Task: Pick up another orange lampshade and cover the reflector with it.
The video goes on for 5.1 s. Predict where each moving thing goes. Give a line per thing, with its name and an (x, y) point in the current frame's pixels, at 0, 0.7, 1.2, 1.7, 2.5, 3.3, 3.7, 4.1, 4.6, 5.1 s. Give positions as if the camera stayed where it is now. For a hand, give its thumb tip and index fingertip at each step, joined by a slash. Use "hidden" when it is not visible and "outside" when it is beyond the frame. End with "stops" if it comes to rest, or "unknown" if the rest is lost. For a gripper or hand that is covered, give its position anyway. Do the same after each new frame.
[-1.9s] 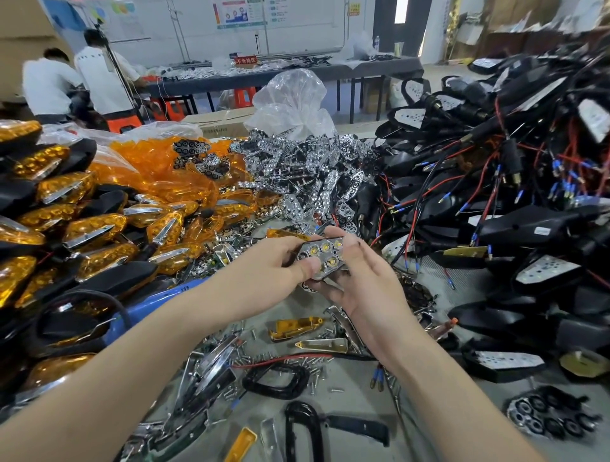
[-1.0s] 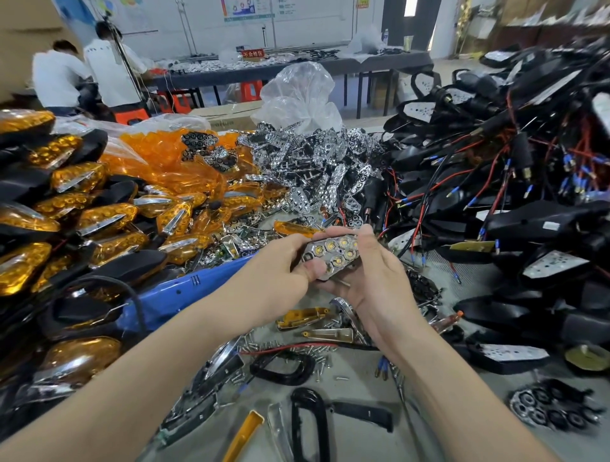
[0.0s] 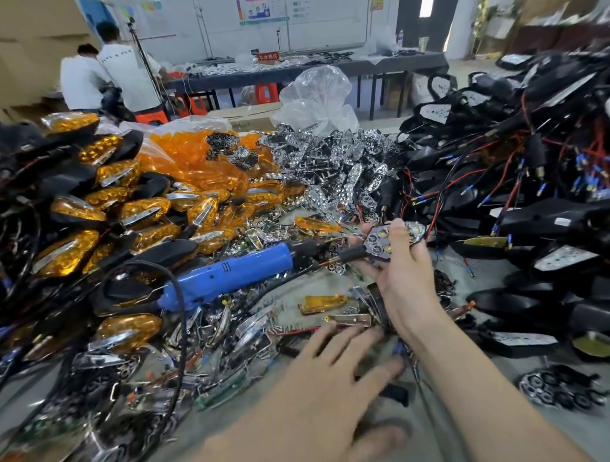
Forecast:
black turn signal base with chrome reflector: (389, 240) (398, 241) (390, 244) (379, 245) (370, 247) (375, 239) stops
orange lampshade: (317, 226) (324, 226) (308, 207) (346, 222) (319, 238) (334, 251) (340, 246) (352, 243) (354, 238) (359, 233)
flat black plastic piece: (393, 392) (368, 349) stops
left hand: (398, 427)/(390, 364) (309, 219)/(319, 206) (283, 197)/(299, 195) (350, 235)/(350, 219) (343, 262)/(334, 216) (368, 277)/(349, 233) (370, 276)/(360, 227) (376, 274)/(372, 213) (371, 271)/(374, 216) (351, 272)/(378, 221)
right hand: (394, 220)/(377, 227) (401, 218)/(390, 222) (380, 227)/(380, 221) (355, 237)/(355, 225) (354, 222)/(351, 232) (375, 223)/(363, 211) (366, 230)/(356, 215) (365, 231)/(353, 217) (364, 224)/(350, 211) (338, 236)/(345, 217)

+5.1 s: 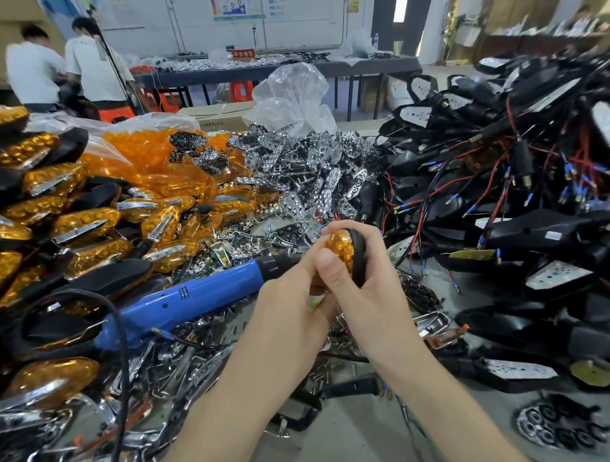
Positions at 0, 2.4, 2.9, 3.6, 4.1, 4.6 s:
black turn signal base with chrome reflector: (355, 257) (351, 302) (358, 297) (374, 271) (377, 270) (369, 272)
orange lampshade: (339, 251) (343, 285) (354, 279) (377, 264) (380, 263) (372, 266)
right hand: (315, 256)/(323, 233) (364, 222)/(348, 265) (368, 218)/(357, 252) (390, 225)/(372, 241) (395, 226)/(378, 241) (387, 227)/(369, 244)

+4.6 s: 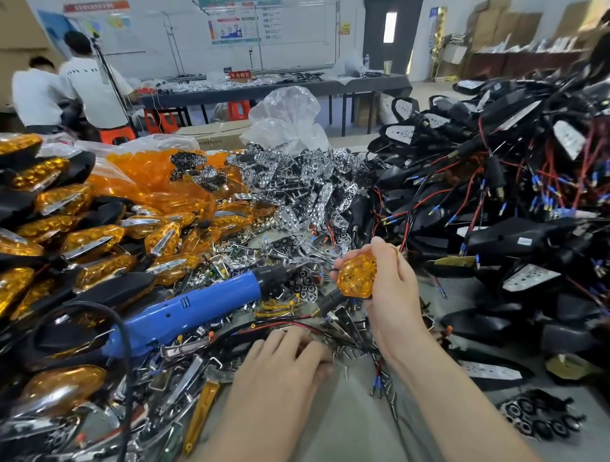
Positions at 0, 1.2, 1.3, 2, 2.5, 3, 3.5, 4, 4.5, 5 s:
black turn signal base with chrome reflector: (356, 281) (372, 274) (375, 274) (355, 279) (347, 283) (341, 284) (343, 283) (348, 287) (349, 290) (340, 289)
orange lampshade: (358, 275) (374, 267) (378, 268) (357, 273) (347, 278) (341, 279) (342, 278) (350, 279) (350, 281) (339, 284)
chrome trim strip: hidden hidden hidden (304, 269) (325, 284) (295, 265) (310, 284) (292, 270) (304, 285) (309, 276)
left hand: (332, 373)/(326, 375) (336, 362)/(360, 323) (350, 365)/(364, 337) (296, 285)/(294, 268) (323, 298)/(334, 281) (310, 283)/(296, 248) (316, 295)/(316, 264) (296, 278)/(302, 266) (314, 293)/(316, 277) (316, 293)/(320, 276)
right hand: (371, 239)/(355, 255) (391, 234)/(378, 247) (396, 236)/(383, 248) (372, 238)/(360, 252) (357, 241)/(348, 253) (353, 239)/(344, 255) (353, 240)/(339, 256) (361, 245)/(345, 255) (359, 247)/(346, 258) (350, 247)/(334, 260)

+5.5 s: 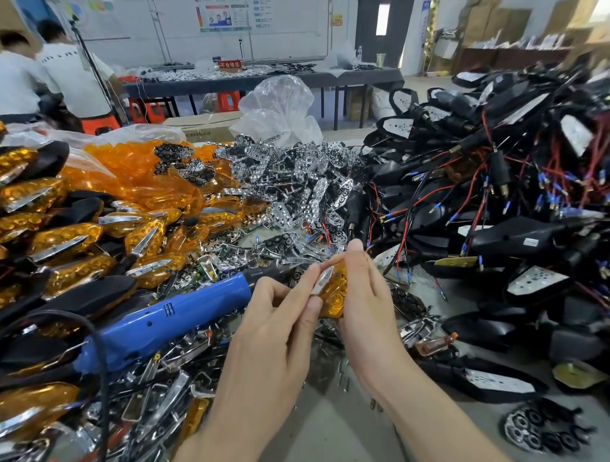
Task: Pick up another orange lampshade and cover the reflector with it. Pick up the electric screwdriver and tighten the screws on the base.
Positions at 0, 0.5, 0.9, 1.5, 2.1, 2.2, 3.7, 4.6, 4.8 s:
black turn signal base with chrome reflector: (335, 295) (333, 299) (329, 301) (330, 300) (337, 301) (335, 303) (341, 281) (368, 278) (361, 281)
orange lampshade: (333, 290) (331, 293) (327, 296) (328, 295) (336, 291) (333, 293) (339, 300) (376, 298) (371, 304)
left hand: (318, 301)/(320, 255) (321, 301)/(324, 256) (316, 299)/(320, 261) (318, 306)/(321, 266) (312, 300)/(323, 283) (311, 299)/(324, 298) (326, 318)/(323, 282) (339, 367)/(349, 369) (323, 330)/(335, 318)
right hand: (351, 242)/(319, 268) (355, 247)/(315, 270) (347, 248)/(314, 269) (320, 249)/(311, 281) (332, 257)/(321, 264) (330, 257)/(321, 265) (324, 251)/(328, 251) (375, 231)/(372, 254) (373, 230)/(361, 257)

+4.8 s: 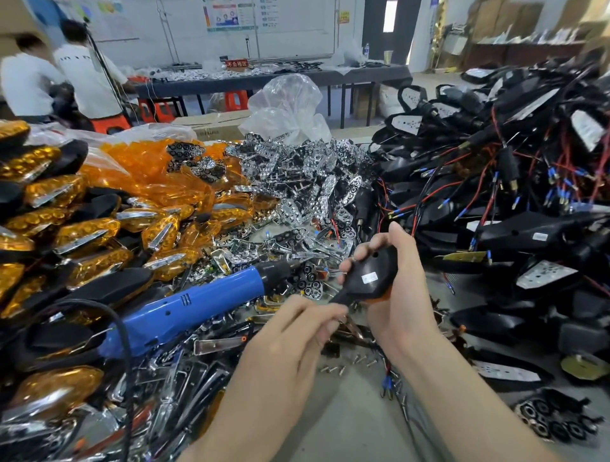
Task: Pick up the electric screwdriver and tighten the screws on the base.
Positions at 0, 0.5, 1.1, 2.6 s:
black turn signal base with chrome reflector: (372, 273) (376, 285) (358, 283) (277, 293)
left hand: (335, 320)/(346, 309) (310, 295)/(329, 282) (343, 270)/(373, 240) (215, 276)/(226, 281)
right hand: (383, 224)/(372, 251) (379, 237)/(365, 256) (354, 246)/(339, 261) (241, 262)/(235, 277)

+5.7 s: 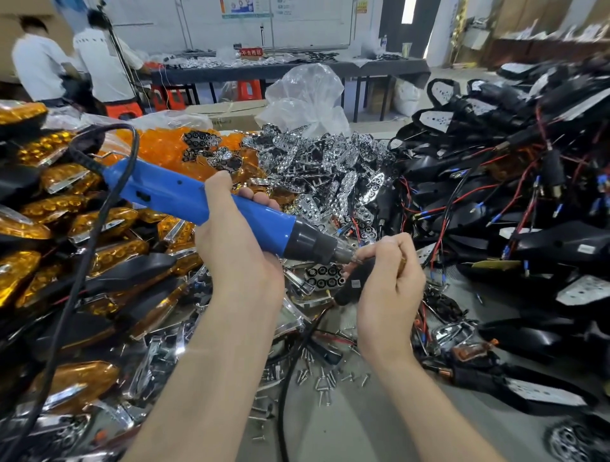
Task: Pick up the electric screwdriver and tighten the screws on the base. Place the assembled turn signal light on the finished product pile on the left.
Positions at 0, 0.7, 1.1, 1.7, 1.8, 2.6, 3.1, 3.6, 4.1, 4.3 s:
black turn signal base with chrome reflector: (358, 280) (359, 280) (359, 278) (381, 249) (380, 247) (383, 232) (405, 249) (326, 248) outside outside
orange lampshade: hidden hidden (399, 264) (401, 240) (402, 231) (392, 221) (416, 241) (341, 241) (21, 134) outside
chrome trim strip: hidden hidden hidden hidden hidden (389, 226) (414, 245) (337, 250) hidden hidden
blue electric screwdriver: hidden (236, 220) (237, 225) (186, 271) (189, 281) (142, 334) stops
right hand: (381, 243)/(362, 257) (379, 244)/(364, 258) (378, 241)/(361, 258) (406, 203)/(395, 188) (400, 190)/(394, 177) (404, 187)/(408, 167) (414, 223)/(426, 208) (327, 233)/(357, 210) outside/(61, 82) outside/(72, 61)

